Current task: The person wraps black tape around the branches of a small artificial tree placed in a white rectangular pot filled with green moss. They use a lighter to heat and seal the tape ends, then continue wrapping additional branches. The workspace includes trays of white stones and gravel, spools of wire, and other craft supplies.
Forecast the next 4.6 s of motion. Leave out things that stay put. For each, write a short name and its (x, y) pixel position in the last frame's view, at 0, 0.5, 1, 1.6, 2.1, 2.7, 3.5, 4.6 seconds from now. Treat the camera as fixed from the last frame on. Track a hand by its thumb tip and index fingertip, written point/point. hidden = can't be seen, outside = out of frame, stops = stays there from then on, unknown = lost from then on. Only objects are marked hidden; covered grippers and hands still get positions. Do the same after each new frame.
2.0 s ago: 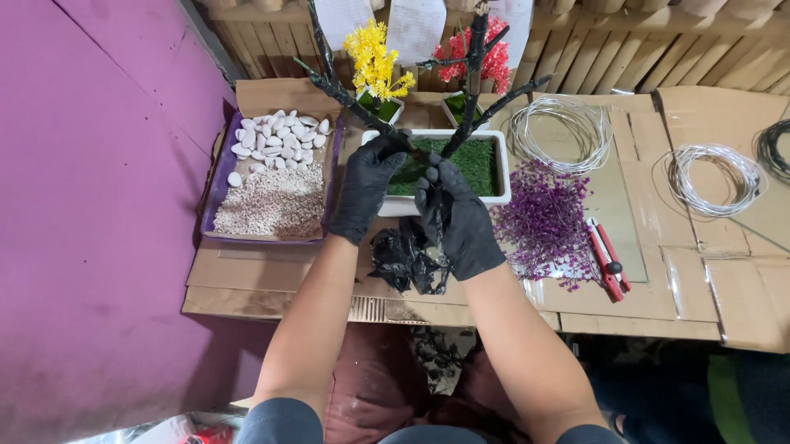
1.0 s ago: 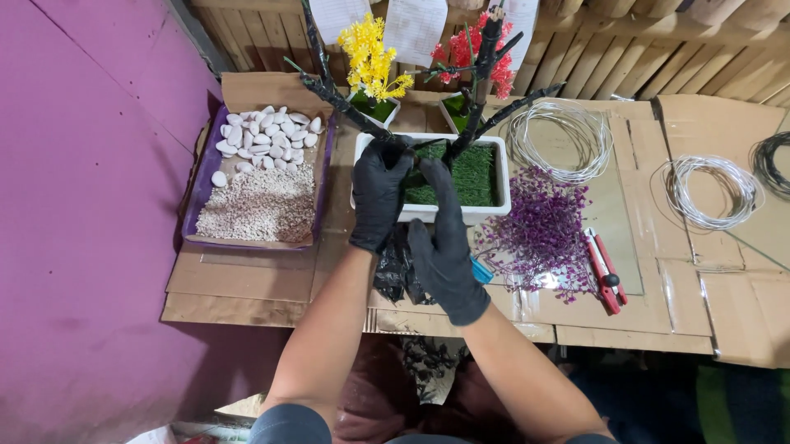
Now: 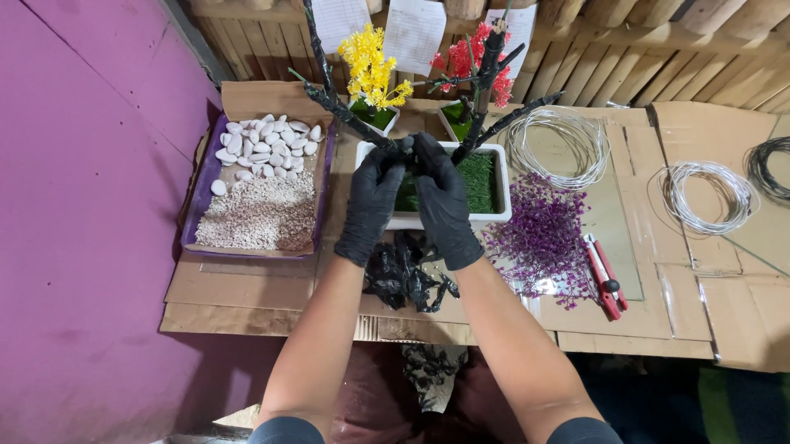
black plastic tape strip: (409, 150) (406, 151) (403, 174) (397, 184) (389, 213) (397, 215) (461, 191) (424, 164)
left hand: (406, 157)/(407, 138) (412, 154)/(410, 142) (409, 171)/(403, 166) (392, 177)/(385, 172) (395, 181)/(392, 185) (392, 177)/(392, 178) (419, 162)/(416, 149) (424, 159)/(415, 149)
right hand: (416, 176)/(420, 133) (417, 166)/(420, 127) (425, 221)/(433, 179) (374, 194)/(382, 186) (385, 204)/(389, 211) (397, 229)/(385, 230) (482, 166)/(474, 158) (430, 187)/(442, 149)

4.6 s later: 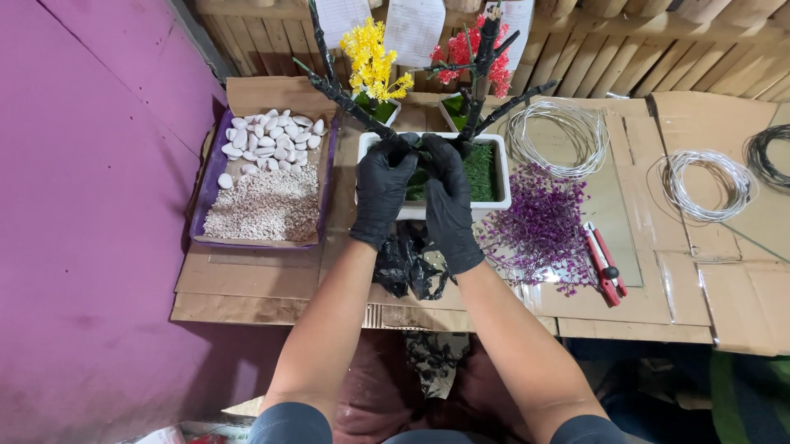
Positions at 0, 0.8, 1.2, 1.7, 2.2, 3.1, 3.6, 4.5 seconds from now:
black plastic tape strip: (421, 153) (416, 145) (413, 154) (411, 170) (404, 186) (419, 207) (414, 190) (412, 193)
black-branched artificial tree in white rectangular pot: (432, 163) (433, 159) (432, 158) (435, 167) (435, 169) (435, 167) (436, 167) (440, 179)
left hand: (421, 149)/(413, 140) (411, 150)/(413, 134) (409, 157)/(400, 143) (417, 162)/(408, 163) (413, 169)/(407, 166) (416, 155)/(420, 150) (413, 158)/(418, 147) (408, 168)/(421, 164)
right hand: (427, 175)/(438, 138) (418, 172)/(427, 126) (427, 196)/(447, 137) (425, 240)/(432, 200) (402, 196)/(412, 177) (422, 196)/(413, 200) (415, 206)/(412, 202) (411, 219)/(411, 218)

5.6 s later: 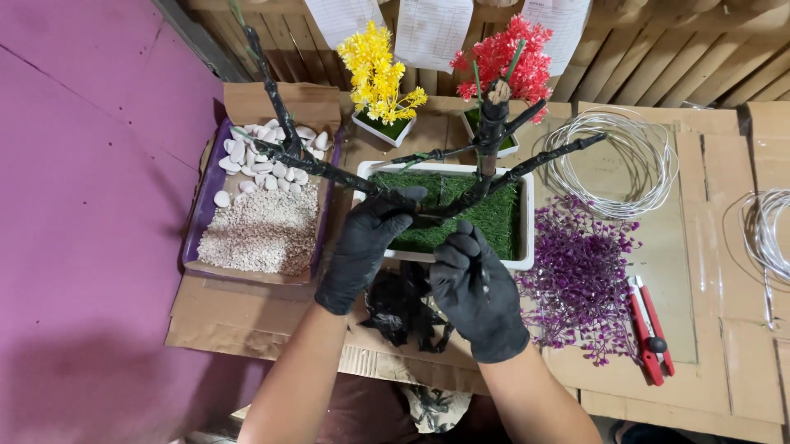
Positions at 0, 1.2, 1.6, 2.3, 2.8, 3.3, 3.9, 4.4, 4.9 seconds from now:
black plastic tape strip: (457, 229) (413, 204) (410, 199) (407, 214) (415, 239) (409, 272) (448, 244) (441, 208) (429, 228)
left hand: (424, 212)/(416, 187) (419, 209)/(416, 192) (417, 208)/(419, 197) (416, 204)/(415, 198) (425, 227)/(419, 222) (427, 248)/(422, 251) (415, 213)/(415, 200) (426, 207)/(423, 187) (433, 213)/(426, 195)
right hand: (474, 233)/(470, 228) (408, 265)/(420, 213) (414, 250)/(427, 198) (421, 248)/(423, 192) (412, 277)/(428, 239) (404, 267)/(407, 262) (458, 246)/(446, 231) (464, 209)/(453, 202) (416, 300)/(444, 254)

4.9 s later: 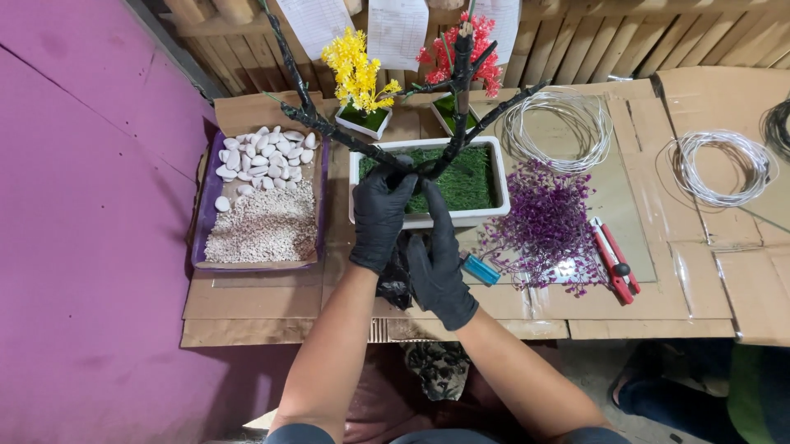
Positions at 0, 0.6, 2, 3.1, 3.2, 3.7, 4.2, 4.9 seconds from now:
black plastic tape strip: (417, 176) (411, 174) (397, 174) (394, 188) (396, 193) (396, 208) (390, 214) (413, 175)
left hand: (418, 170)/(410, 158) (414, 175)/(409, 160) (402, 179)/(394, 165) (389, 181)/(388, 186) (389, 179)/(390, 182) (392, 188)/(394, 192) (384, 196)/(382, 198) (412, 170)/(406, 157)
right hand: (416, 229)/(433, 186) (409, 217)/(421, 172) (412, 201)/(415, 151) (417, 210)/(427, 159) (425, 225)/(442, 174) (386, 207)/(378, 185) (395, 191)/(381, 191) (429, 173)/(423, 173)

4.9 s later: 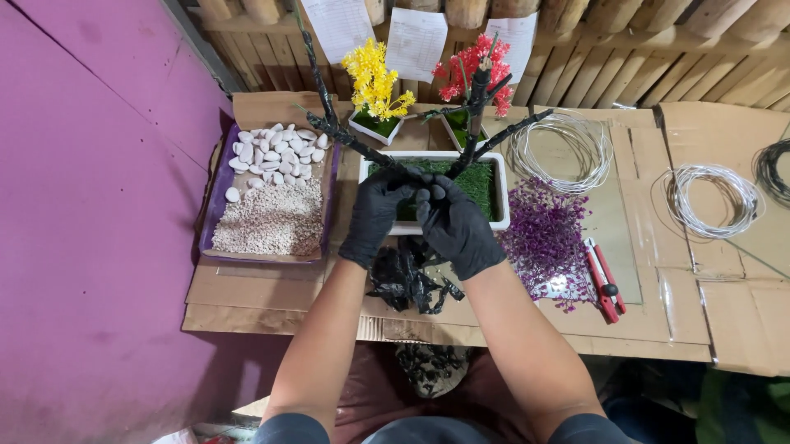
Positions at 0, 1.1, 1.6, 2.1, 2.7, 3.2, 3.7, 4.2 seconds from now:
black plastic tape strip: (423, 183) (416, 177) (412, 177) (408, 177) (403, 180) (399, 188) (398, 187) (397, 182)
left hand: (423, 178)/(419, 165) (422, 179)/(416, 170) (412, 172)/(410, 163) (421, 173)/(419, 165) (407, 177)/(405, 171) (409, 176)/(405, 173) (405, 179)/(407, 180) (398, 164)/(394, 165)
right hand: (438, 181)/(432, 181) (419, 199)/(423, 168) (420, 210)/(422, 172) (415, 202)/(414, 168) (424, 229)/(431, 201) (407, 207)/(409, 189) (404, 197)/(405, 194) (405, 194)/(400, 188)

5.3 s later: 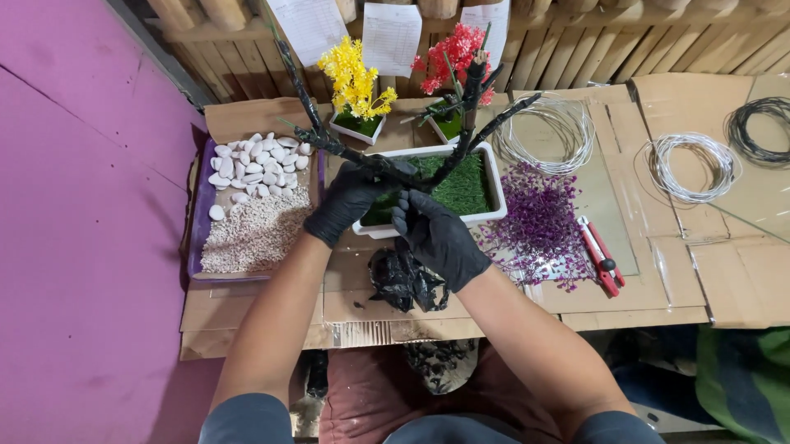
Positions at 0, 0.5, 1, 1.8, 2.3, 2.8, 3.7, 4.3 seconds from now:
blue lighter: (476, 271) (476, 271) (467, 264) (421, 218) (415, 213) (413, 210) (425, 186) (416, 193)
black-branched artificial tree in white rectangular pot: (427, 184) (426, 188) (425, 187) (413, 188) (410, 186) stops
left hand: (411, 181)/(399, 181) (412, 186)/(405, 178) (413, 183)/(403, 175) (410, 183)/(404, 175) (409, 183)/(403, 173) (409, 182)/(405, 171) (410, 183)/(404, 175) (395, 187)/(395, 174)
right hand: (413, 194)/(403, 194) (487, 219)/(485, 204) (469, 272)/(474, 256) (402, 220)/(418, 217) (404, 220)/(416, 216) (400, 216)/(413, 209) (408, 192)/(417, 179) (410, 192)/(407, 182)

